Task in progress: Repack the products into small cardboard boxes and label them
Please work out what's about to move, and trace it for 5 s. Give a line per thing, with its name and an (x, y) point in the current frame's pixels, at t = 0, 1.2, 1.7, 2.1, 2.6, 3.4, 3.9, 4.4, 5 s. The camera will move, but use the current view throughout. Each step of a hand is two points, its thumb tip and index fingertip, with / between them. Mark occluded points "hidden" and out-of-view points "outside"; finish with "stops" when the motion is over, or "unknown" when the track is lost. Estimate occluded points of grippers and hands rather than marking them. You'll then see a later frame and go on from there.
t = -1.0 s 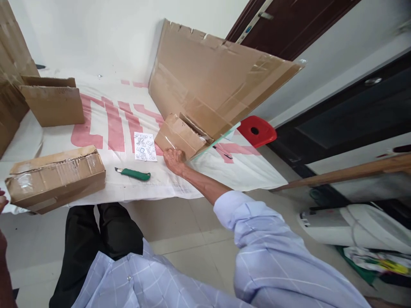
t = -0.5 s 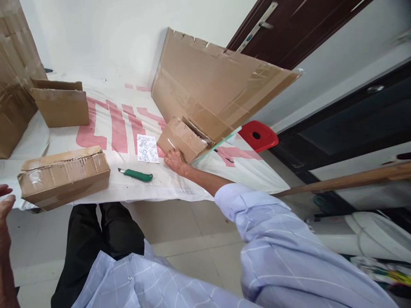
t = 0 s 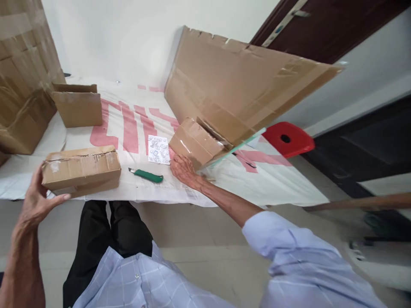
small cardboard box: (82, 171) (107, 186) (109, 187) (111, 187) (114, 186) (122, 184) (128, 182) (127, 183) (128, 185)
left hand: (72, 194)/(48, 160) (86, 216)/(65, 175) (91, 217)/(78, 189) (92, 217)/(81, 181) (94, 215)/(83, 178) (101, 213)/(80, 169) (105, 213)/(82, 168) (107, 211)/(83, 168) (107, 212)/(85, 171)
right hand: (173, 164)/(169, 166) (128, 176)/(121, 178) (111, 186)/(106, 183) (107, 187)/(111, 188) (110, 184)/(115, 186) (115, 179)/(116, 183) (114, 182)/(116, 187) (115, 196)/(108, 186) (118, 192)/(116, 194)

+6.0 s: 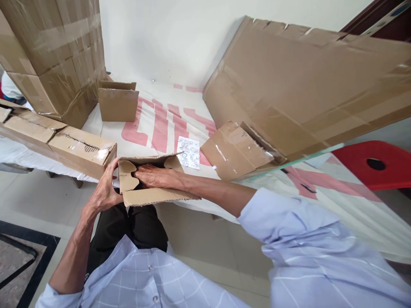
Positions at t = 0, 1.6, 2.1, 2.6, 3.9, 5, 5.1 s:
small cardboard box: (153, 180) (155, 179) (158, 183) (157, 184) (161, 192) (167, 168) (169, 167)
blue and white printed soft packet: hidden hidden hidden (154, 180) (213, 158) hidden hidden
left hand: (133, 196)/(121, 156) (134, 197)/(124, 157) (136, 199)/(126, 159) (132, 200)/(122, 160) (118, 211)/(113, 169) (146, 193)/(129, 149) (147, 192)/(130, 148)

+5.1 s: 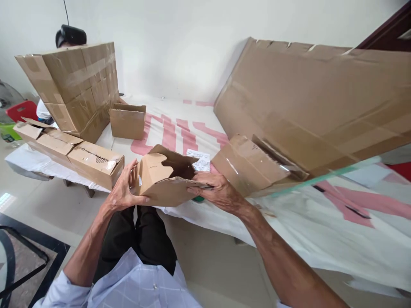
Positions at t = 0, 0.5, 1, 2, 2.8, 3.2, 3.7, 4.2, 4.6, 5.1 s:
small cardboard box: (167, 177) (165, 176) (157, 175) (176, 144) (147, 153) stops
blue and white printed soft packet: hidden hidden hidden (197, 170) (197, 170) (197, 170) (221, 160) (178, 156) (152, 140) (159, 110)
left hand: (150, 201)/(136, 160) (151, 201)/(142, 164) (152, 200)/(140, 165) (139, 181)/(131, 160) (138, 183)/(138, 173) (143, 180)/(143, 171) (155, 184)/(157, 174) (153, 160)/(139, 149) (139, 142)/(130, 140) (137, 116)/(127, 110)
right hand: (185, 185)/(200, 195) (197, 182)/(196, 176) (182, 175)/(182, 160) (181, 159)/(208, 130) (150, 172)/(174, 147) (186, 169)/(191, 159) (220, 168)/(219, 172) (228, 165)/(188, 154) (164, 137)/(166, 142) (171, 117)/(171, 117)

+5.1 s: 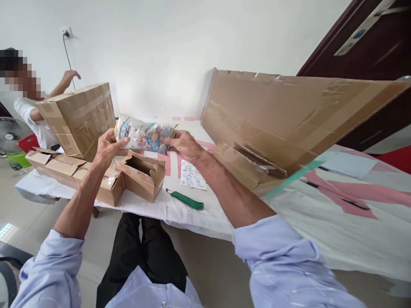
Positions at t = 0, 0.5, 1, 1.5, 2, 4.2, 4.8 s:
small cardboard box: (141, 175) (141, 175) (141, 168) (135, 162) (119, 151) (124, 133) (124, 133)
blue and white printed soft packet: (145, 135) (150, 152) (125, 150) hidden hidden hidden hidden
left hand: (131, 140)/(123, 136) (149, 199)/(148, 191) (152, 187)/(142, 184) (153, 181)/(143, 178) (136, 162)/(124, 160) (143, 136)/(141, 136) (106, 169)/(107, 154)
right hand: (157, 138)/(159, 137) (153, 153)/(159, 156) (146, 145)/(149, 147) (146, 143)/(148, 151) (178, 170)/(174, 173) (190, 197)/(186, 193) (191, 201)/(188, 196)

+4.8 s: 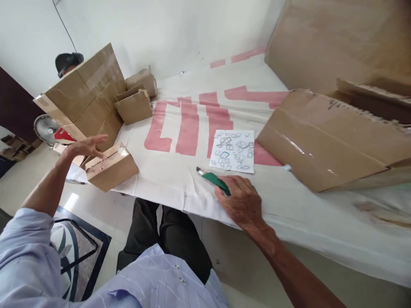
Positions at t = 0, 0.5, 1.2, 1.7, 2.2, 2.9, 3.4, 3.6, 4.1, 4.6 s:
small cardboard box: (112, 167) (123, 172) (145, 182) (150, 180) (151, 179) (138, 182) stops
green utility knife: (215, 181) (204, 186) (199, 190) (195, 193) (195, 193) hidden hidden hidden hidden hidden
left hand: (108, 158)/(109, 141) (117, 185)/(119, 158) (132, 205)/(117, 168) (145, 210)/(124, 170) (151, 209)/(130, 167) (158, 200)/(131, 164) (155, 199)/(129, 164) (156, 200)/(130, 164) (159, 201)/(133, 163) (154, 203)/(131, 165)
right hand: (219, 186)/(214, 180) (195, 179)/(193, 173) (178, 176)/(177, 169) (191, 175)/(187, 170) (184, 167)/(182, 165) (137, 181)/(136, 180) (137, 181)/(134, 180) (137, 181)/(135, 179) (138, 182)/(140, 183) (138, 176)/(137, 181)

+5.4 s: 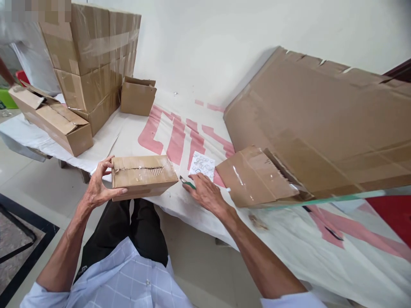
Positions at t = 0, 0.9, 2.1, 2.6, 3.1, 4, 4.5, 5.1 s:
green utility knife: (189, 184) (153, 169) (137, 164) (199, 160) (200, 167) (207, 183) stops
left hand: (128, 190)/(114, 170) (127, 189)/(120, 167) (127, 188)/(121, 164) (127, 188)/(122, 162) (127, 188)/(123, 163) (125, 188)/(121, 146) (120, 184)/(121, 148) (123, 199)/(124, 154)
right hand: (185, 185)/(186, 181) (154, 170)/(153, 172) (138, 166)/(141, 162) (191, 162)/(189, 163) (189, 168)/(184, 166) (188, 173)/(184, 169) (168, 195)/(164, 195) (156, 190)/(152, 192)

